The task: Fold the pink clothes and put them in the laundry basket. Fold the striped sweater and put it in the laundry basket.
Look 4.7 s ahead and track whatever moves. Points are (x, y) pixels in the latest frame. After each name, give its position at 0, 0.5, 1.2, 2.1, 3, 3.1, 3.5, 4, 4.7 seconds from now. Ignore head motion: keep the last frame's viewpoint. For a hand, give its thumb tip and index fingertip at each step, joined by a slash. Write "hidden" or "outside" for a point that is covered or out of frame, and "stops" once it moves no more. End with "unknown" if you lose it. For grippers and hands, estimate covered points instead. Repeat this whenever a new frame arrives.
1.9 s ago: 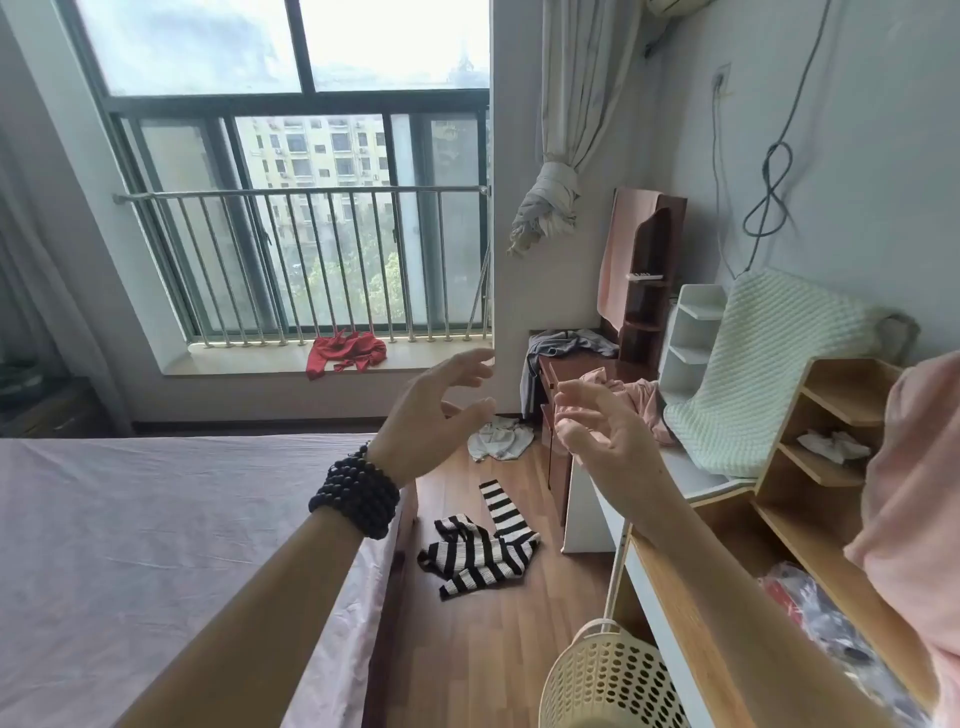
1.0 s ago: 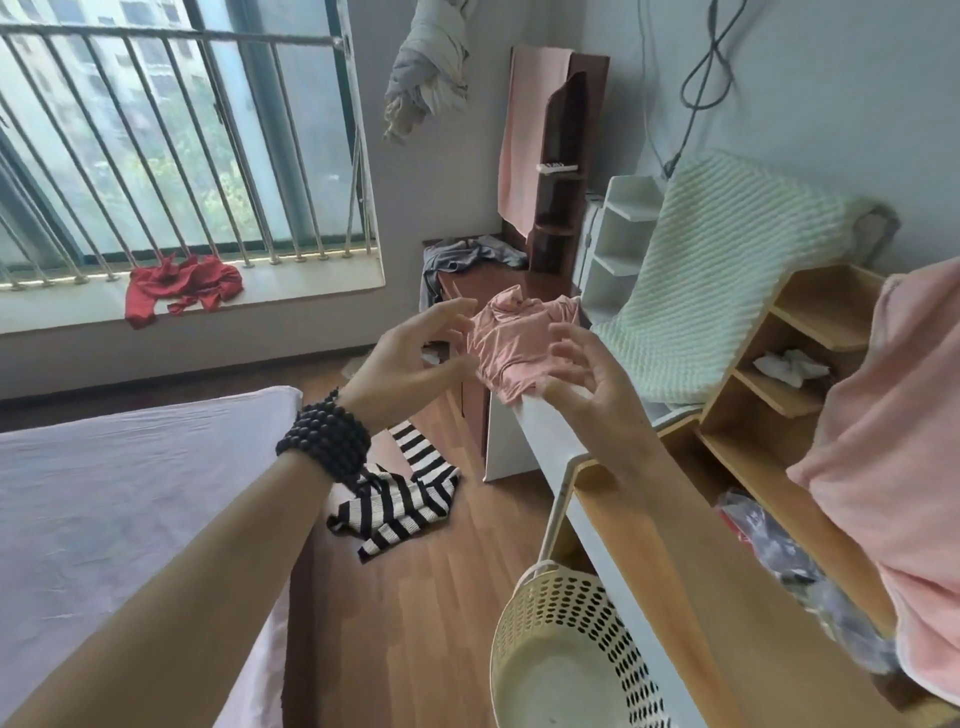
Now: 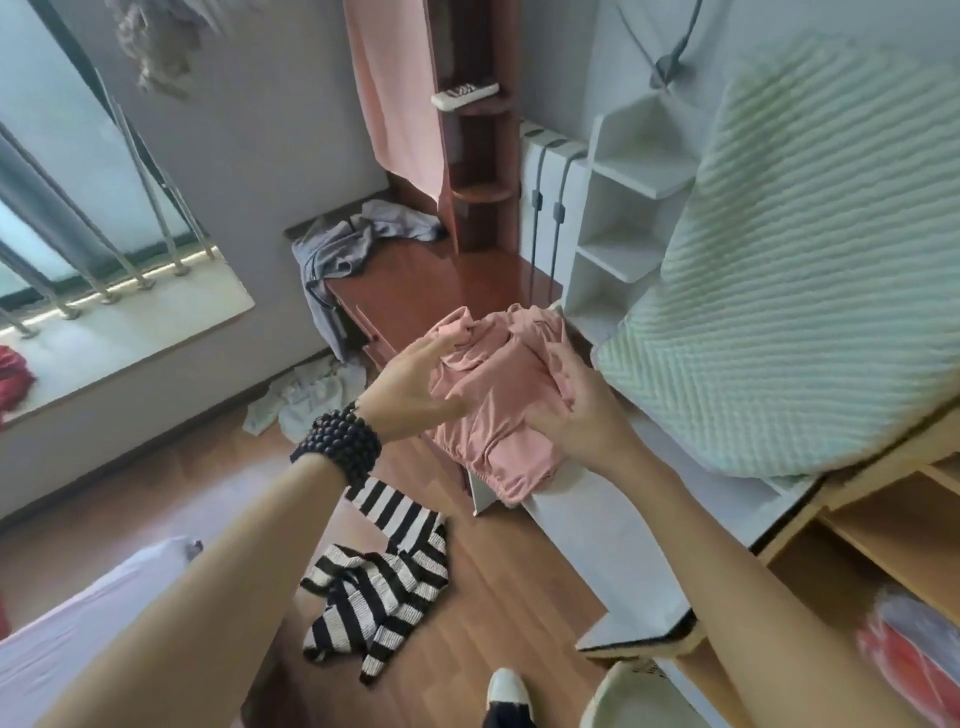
pink garment: (502, 398) (502, 398) (496, 394) (593, 643) outside stops
left hand: (472, 401)/(468, 331) (459, 395)/(471, 324) (471, 384)/(467, 376) (587, 711)/(622, 672) outside outside/(645, 727) (374, 619)/(374, 585) (319, 555)/(312, 542) (385, 601)/(370, 558)
right hand: (521, 411)/(533, 344) (486, 425)/(524, 368) (505, 414)/(500, 408) outside/(620, 689) outside outside (426, 626)/(429, 577) (361, 554)/(366, 523) (400, 575)/(408, 536)

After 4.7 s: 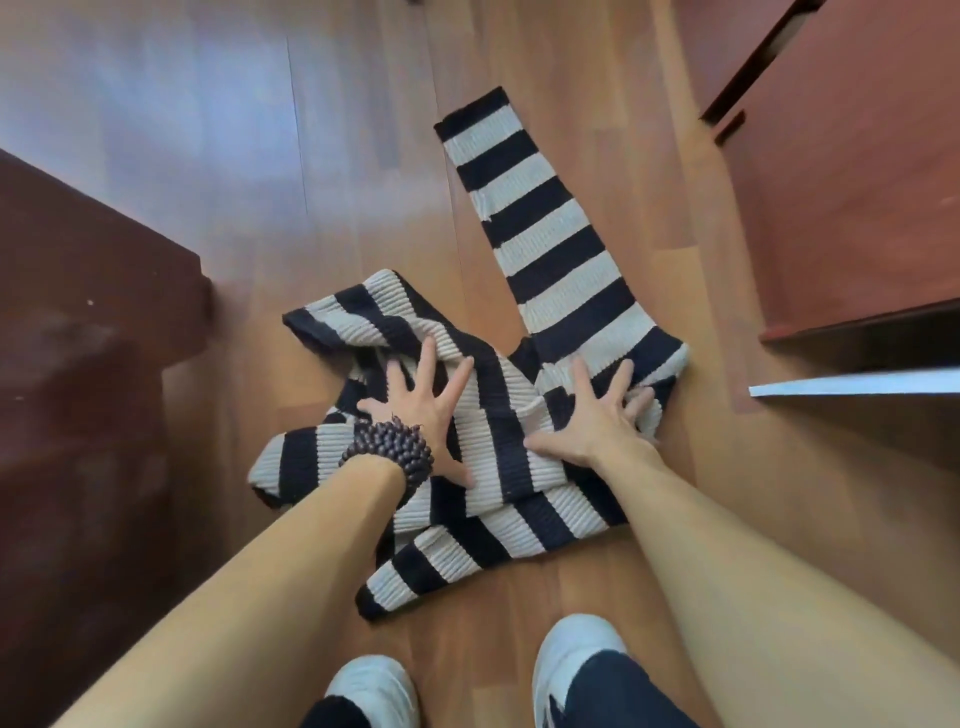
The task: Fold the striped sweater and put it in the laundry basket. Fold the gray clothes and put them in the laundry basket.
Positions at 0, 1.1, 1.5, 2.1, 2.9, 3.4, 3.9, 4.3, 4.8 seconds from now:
black and white striped sweater: (487, 435) hidden hidden hidden hidden outside stops

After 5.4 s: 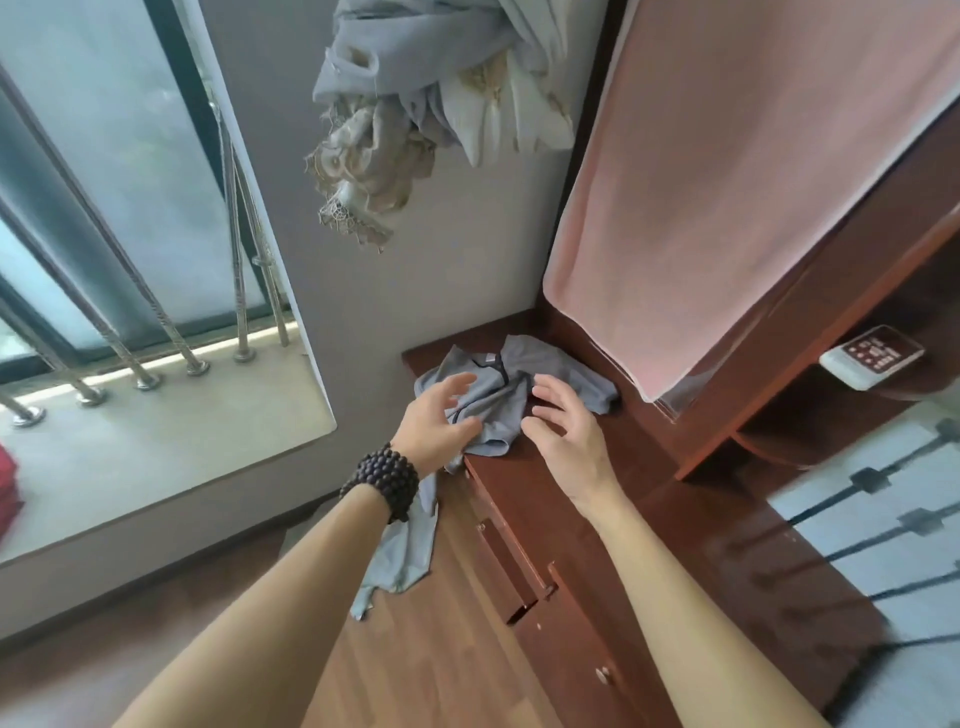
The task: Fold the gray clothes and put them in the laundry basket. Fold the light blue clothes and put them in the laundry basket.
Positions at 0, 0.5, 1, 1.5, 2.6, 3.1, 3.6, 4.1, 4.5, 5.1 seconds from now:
gray zip-up garment: (498, 387) (498, 387) (498, 387) (498, 387) (867, 567) hidden hidden hidden hidden hidden
left hand: (476, 421)/(475, 378) (500, 376)/(490, 349) (504, 408)/(485, 362) (471, 394)/(479, 374) (865, 521)/(886, 489) unknown
right hand: (526, 421)/(531, 378) (536, 372)/(534, 346) (516, 388)/(521, 353) (520, 392)/(510, 383) (915, 558)/(943, 528) unknown

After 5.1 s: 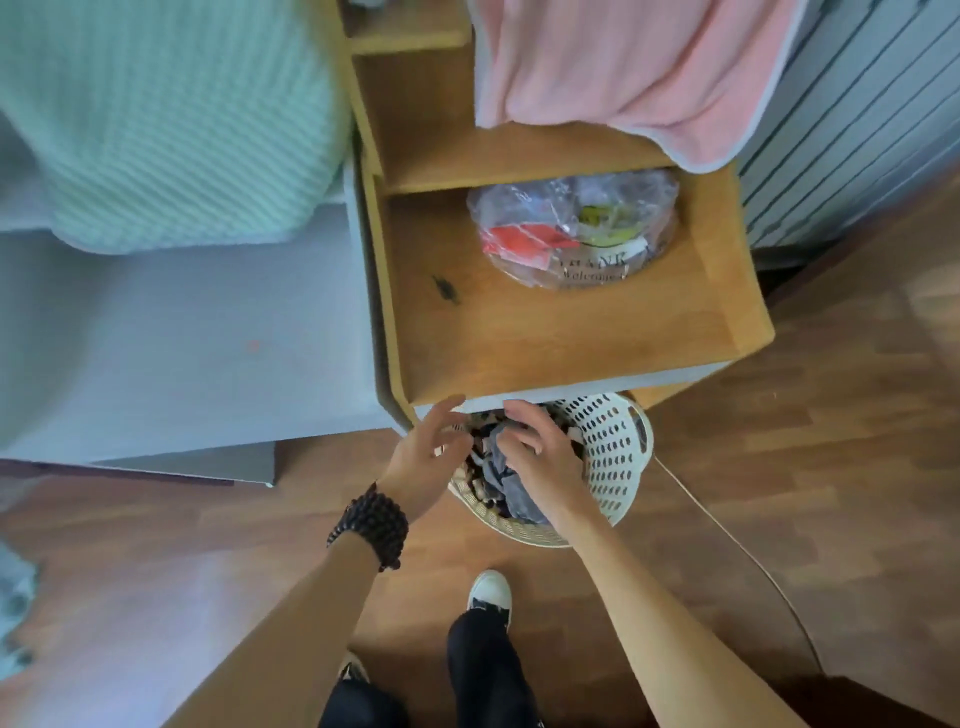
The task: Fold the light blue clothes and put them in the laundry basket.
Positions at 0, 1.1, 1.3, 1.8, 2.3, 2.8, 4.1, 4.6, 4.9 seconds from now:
light blue garment: (14, 600) (14, 600) (14, 600) (14, 600) (14, 600) (14, 600) outside outside outside

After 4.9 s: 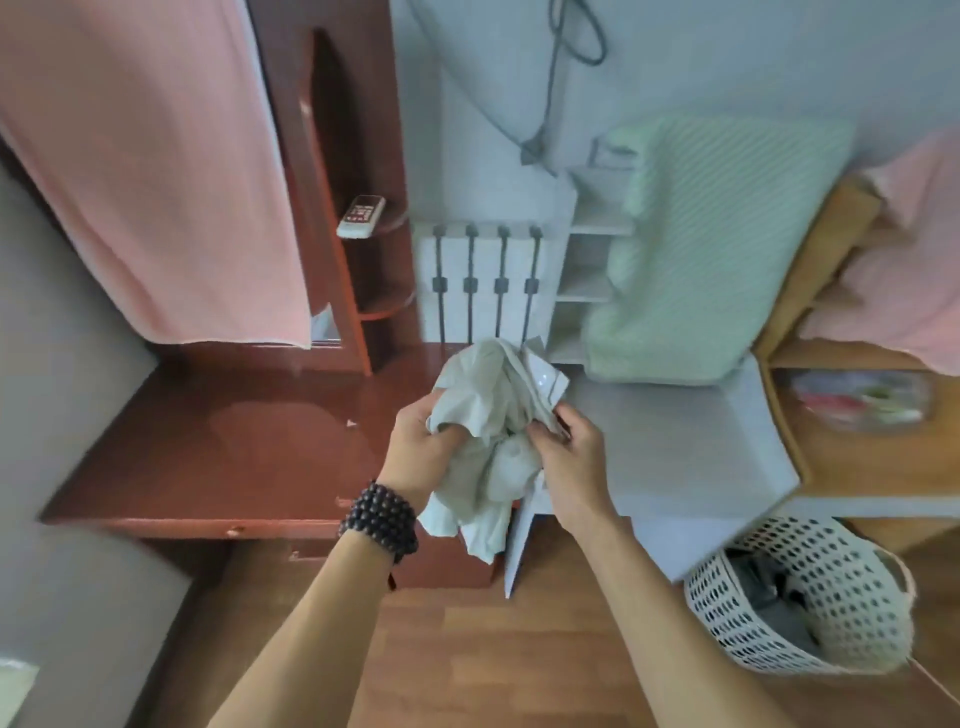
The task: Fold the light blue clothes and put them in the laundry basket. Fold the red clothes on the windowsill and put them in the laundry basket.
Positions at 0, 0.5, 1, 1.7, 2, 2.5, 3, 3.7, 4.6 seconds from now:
light blue garment: (487, 435) (818, 534) (922, 574) (813, 605) (787, 608) stops
left hand: (461, 436)/(471, 432) (951, 527)/outside outside (925, 532)/(937, 518) (943, 512)/(939, 493) (807, 448)/(800, 418) (520, 622)/(472, 560) unknown
right hand: (530, 430)/(518, 412) outside outside outside outside (868, 443)/(846, 420) (560, 565)/(515, 530) unknown

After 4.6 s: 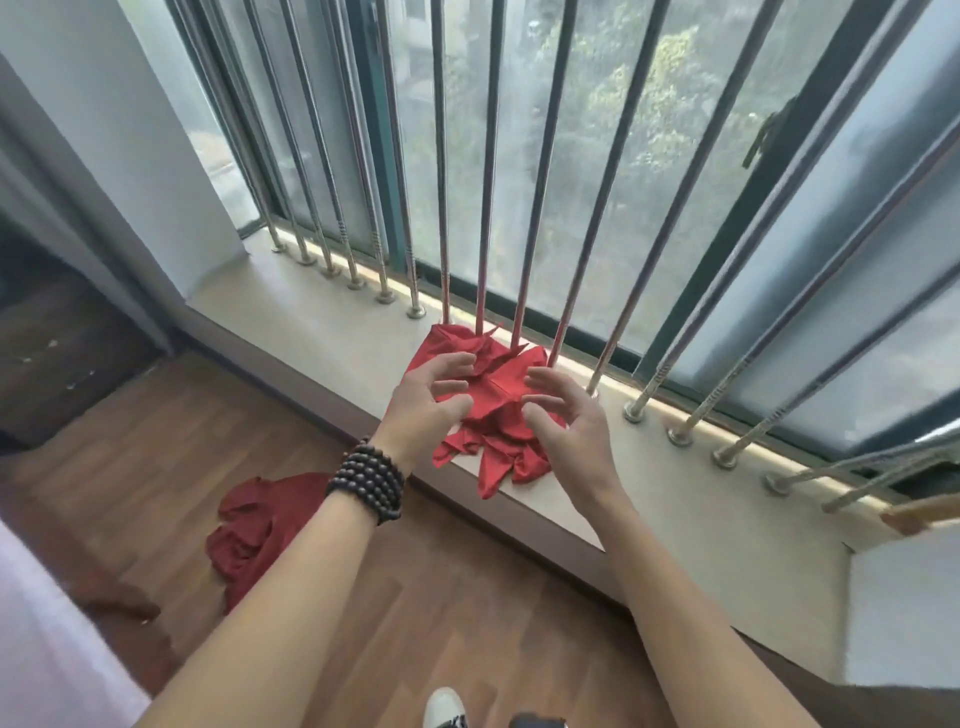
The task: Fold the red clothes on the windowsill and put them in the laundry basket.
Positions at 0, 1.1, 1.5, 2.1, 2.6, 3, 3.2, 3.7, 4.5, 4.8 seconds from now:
red garment: (492, 402) (492, 402) (486, 396) (509, 356) (620, 298) outside outside hidden hidden hidden
left hand: (471, 395)/(478, 358) (477, 374)/(472, 345) (469, 395)/(471, 374) (496, 347)/(495, 350) (629, 275)/(639, 266) (959, 568)/outside outside unknown
right hand: (528, 406)/(525, 372) (488, 382)/(516, 373) (497, 413)/(513, 397) (520, 354)/(516, 342) (661, 287)/(652, 282) outside outside unknown

